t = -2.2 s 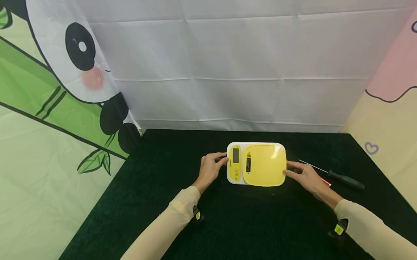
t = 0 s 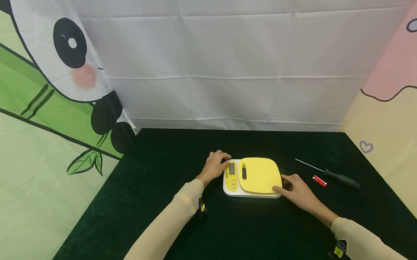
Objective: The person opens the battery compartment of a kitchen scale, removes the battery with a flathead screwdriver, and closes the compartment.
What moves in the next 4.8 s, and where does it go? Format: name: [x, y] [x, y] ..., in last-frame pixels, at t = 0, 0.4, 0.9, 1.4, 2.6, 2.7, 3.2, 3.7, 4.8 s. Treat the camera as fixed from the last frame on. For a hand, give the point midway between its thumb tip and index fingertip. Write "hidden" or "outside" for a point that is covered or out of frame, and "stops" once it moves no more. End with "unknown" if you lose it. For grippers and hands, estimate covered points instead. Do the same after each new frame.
left hand: [225, 160] [236, 160] [234, 161] [231, 164] [226, 178] [227, 179] [228, 178] [229, 173] unknown
right hand: [270, 181] [267, 185] [268, 183] [271, 181] [268, 171] [268, 170] [269, 173] [267, 183] unknown

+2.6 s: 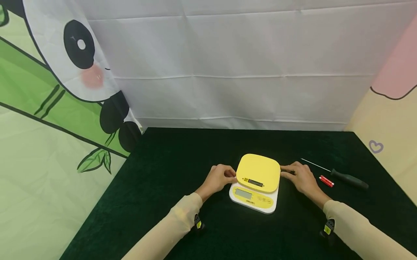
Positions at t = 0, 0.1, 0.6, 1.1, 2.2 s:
right hand: [274, 170] [274, 169] [275, 173] [272, 182] unknown

